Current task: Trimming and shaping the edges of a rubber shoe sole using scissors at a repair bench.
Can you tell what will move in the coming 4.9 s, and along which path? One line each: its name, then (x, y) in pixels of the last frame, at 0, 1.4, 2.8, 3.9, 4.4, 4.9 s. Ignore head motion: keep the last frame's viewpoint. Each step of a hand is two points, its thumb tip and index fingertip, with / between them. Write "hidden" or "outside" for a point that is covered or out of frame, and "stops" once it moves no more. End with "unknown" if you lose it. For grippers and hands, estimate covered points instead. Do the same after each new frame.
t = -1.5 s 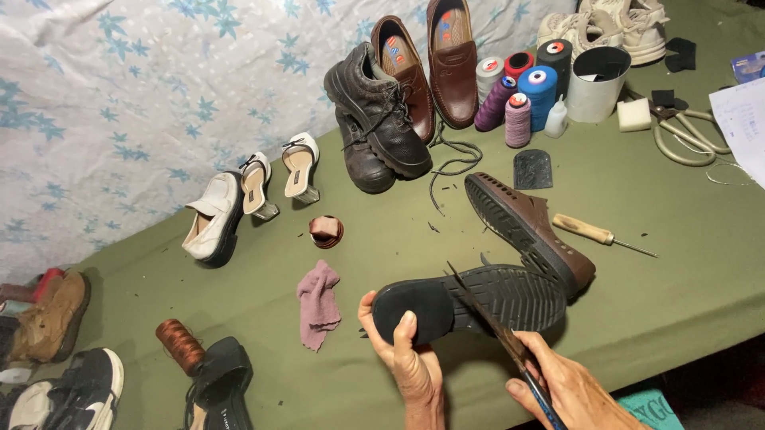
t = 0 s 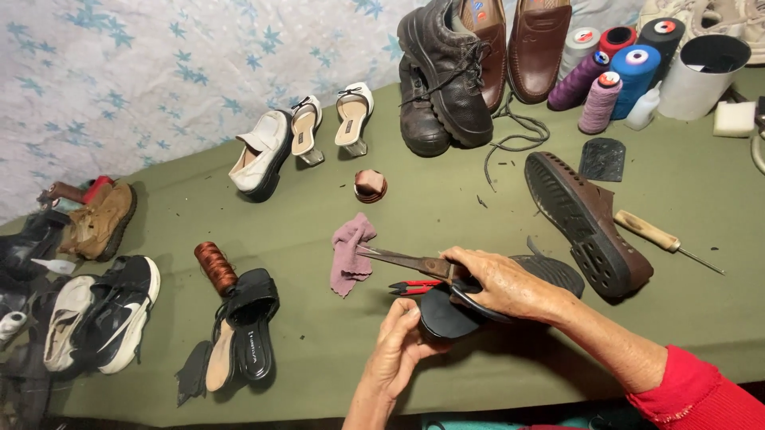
brown loafer with black rubber sole and heel patch: (502, 296) (465, 255) (492, 270) (508, 270) (513, 267) (536, 273)
large black-handled scissors: (440, 269) (557, 335) (568, 312) (564, 344) (558, 345) (562, 356)
left hand: (419, 312)/(415, 318) (453, 330)/(436, 301) (484, 326)/(457, 292) (474, 339)/(439, 289) (477, 341)/(442, 287) (482, 345)/(453, 285)
right hand: (453, 295)/(440, 264) (560, 381)/(561, 322) (565, 352)/(568, 304) (560, 393)/(579, 333) (554, 390)/(576, 326) (562, 406)/(558, 338)

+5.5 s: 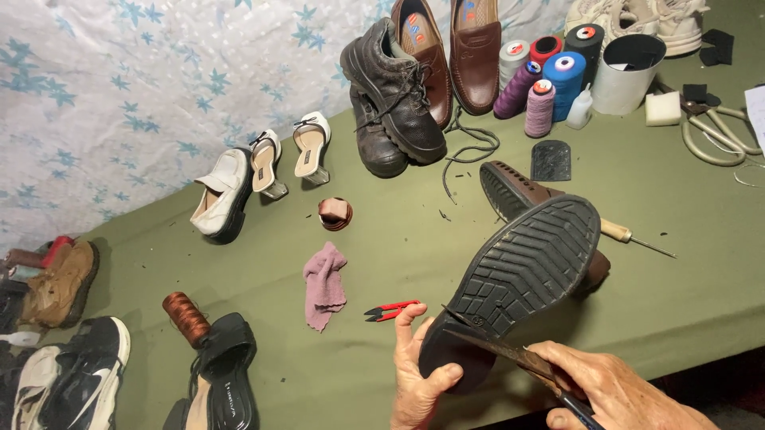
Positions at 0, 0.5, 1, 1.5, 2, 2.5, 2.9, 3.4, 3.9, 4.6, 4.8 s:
brown loafer with black rubber sole and heel patch: (506, 288) (499, 284) (501, 281) (494, 284) (497, 287) (506, 301) (503, 300) (484, 277) (498, 292) stops
large black-handled scissors: (534, 364) (531, 357) (539, 354) (545, 353) (554, 354) (560, 348) (546, 349) (541, 353) (535, 356) (527, 360) (525, 360)
left hand: (457, 367)/(427, 307) (453, 358)/(421, 303) (457, 354)/(427, 299) (457, 354)/(424, 311) (449, 369)/(426, 330) (461, 383)/(412, 314) (451, 367)/(407, 292) (454, 347)/(408, 289) (455, 359)/(417, 293) (449, 357)/(415, 287) (443, 359)/(410, 287)
right hand: (551, 414)/(519, 363) (530, 399)/(516, 358) (538, 410)/(532, 341) (550, 412)/(555, 341) (560, 417)/(551, 337) (566, 406)/(560, 324) (547, 410)/(549, 330) (541, 408)/(547, 339) (538, 410)/(524, 346) (526, 405)/(522, 352) (521, 403)/(518, 354)

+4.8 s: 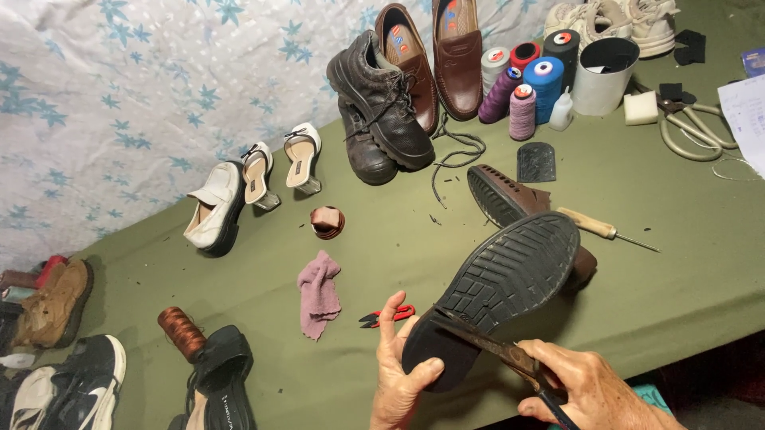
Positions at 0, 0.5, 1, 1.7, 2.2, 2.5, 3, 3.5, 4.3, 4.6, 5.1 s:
brown loafer with black rubber sole and heel patch: (490, 296) (500, 298) (504, 302) (472, 280) (483, 296) (474, 292) (463, 292) (465, 293) stops
large black-handled scissors: (521, 360) (520, 362) (535, 357) (544, 350) (544, 346) (520, 325) (447, 275) (435, 278) (434, 278) (437, 278) (451, 272)
left hand: (439, 361)/(404, 291) (445, 363)/(407, 289) (448, 364)/(414, 290) (441, 345)/(414, 313) (444, 358)/(426, 318) (447, 340)/(421, 305) (444, 325)/(426, 307) (441, 322)/(425, 306) (444, 336)/(427, 306) stops
right hand: (519, 403)/(515, 354) (515, 402)/(511, 359) (540, 411)/(525, 353) (554, 398)/(547, 344) (554, 392)/(539, 335) (522, 361)/(508, 310) (451, 308)/(447, 267) (450, 307)/(439, 268) (451, 308)/(442, 268) (455, 309)/(444, 268) (464, 300)/(454, 270)

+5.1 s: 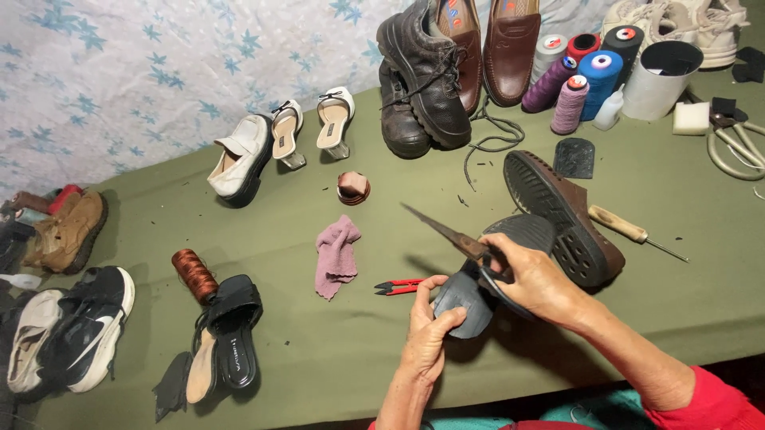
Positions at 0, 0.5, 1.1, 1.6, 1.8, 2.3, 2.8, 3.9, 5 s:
brown loafer with black rubber sole and heel patch: (491, 274) (497, 286) (513, 291) (508, 292) (507, 294) (524, 293) (533, 302) (537, 298) (523, 290)
large black-handled scissors: (476, 251) (555, 304) (546, 338) (535, 334) (532, 334) (547, 333) (553, 338) (547, 342) (576, 323)
left hand: (462, 312)/(447, 281) (446, 344)/(418, 276) (452, 365)/(420, 281) (454, 362)/(421, 278) (446, 358)/(423, 273) (459, 350)/(435, 275) (467, 351)/(447, 275) (470, 355)/(457, 274) (457, 349)/(433, 272)
right hand: (484, 280)/(479, 250) (581, 354)/(547, 297) (562, 383)/(555, 306) (543, 382)/(545, 306) (545, 384)/(545, 308) (564, 383)/(560, 307) (574, 393)/(564, 315) (571, 404)/(555, 321) (587, 379)/(569, 311)

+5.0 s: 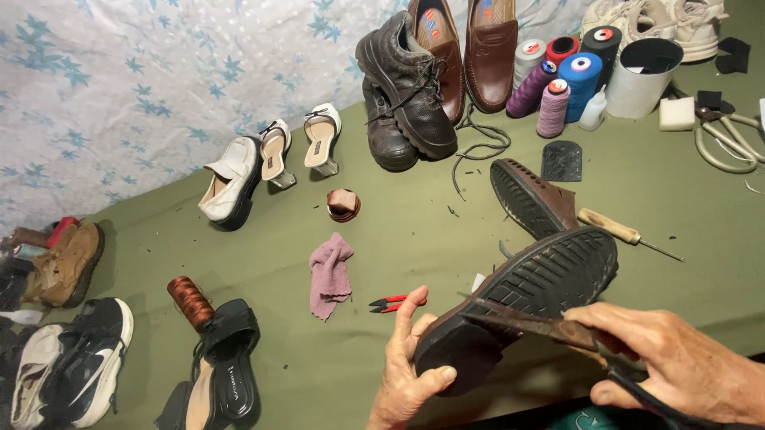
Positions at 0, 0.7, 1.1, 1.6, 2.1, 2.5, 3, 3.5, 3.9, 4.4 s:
brown loafer with black rubber sole and heel patch: (515, 305) (498, 282) (469, 270) (482, 275) (506, 286) (502, 283) (507, 281) (500, 282) (471, 269) (457, 271)
large black-handled scissors: (574, 333) (568, 333) (543, 341) (532, 345) (533, 350) (533, 354) (532, 357) (575, 341) (560, 348) (564, 323)
left hand: (451, 370)/(424, 290) (447, 350)/(418, 287) (442, 346)/(401, 289) (445, 354)/(410, 291) (454, 360)/(423, 291) (453, 359)/(424, 293) (460, 357)/(428, 291) (458, 351)/(426, 288) (456, 344)/(415, 293) (442, 329)/(422, 294)
right hand: (588, 393)/(566, 321) (572, 382)/(563, 324) (547, 383)/(560, 324) (534, 400)/(544, 327) (544, 406)/(530, 343) (535, 409)/(528, 349) (526, 398)/(518, 356) (577, 391)/(571, 338) (555, 395)/(569, 334) (557, 359)/(558, 317)

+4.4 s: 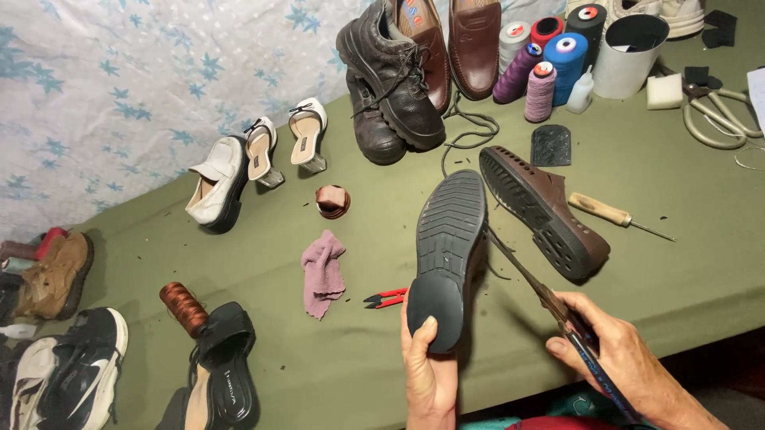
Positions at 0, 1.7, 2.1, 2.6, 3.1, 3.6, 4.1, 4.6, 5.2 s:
brown loafer with black rubber sole and heel patch: (447, 262) (377, 280) (403, 269) (414, 273) (413, 278) (398, 256) (395, 259) (420, 265) (477, 292)
large black-handled scissors: (556, 308) (456, 247) stops
left hand: (434, 322)/(414, 287) (377, 333)/(354, 312) (408, 314)/(379, 298) (430, 325)/(405, 303) (443, 328)/(422, 303) (436, 296)/(415, 279) (424, 295)/(412, 280) (420, 338)/(401, 292) (441, 380)/(423, 322)

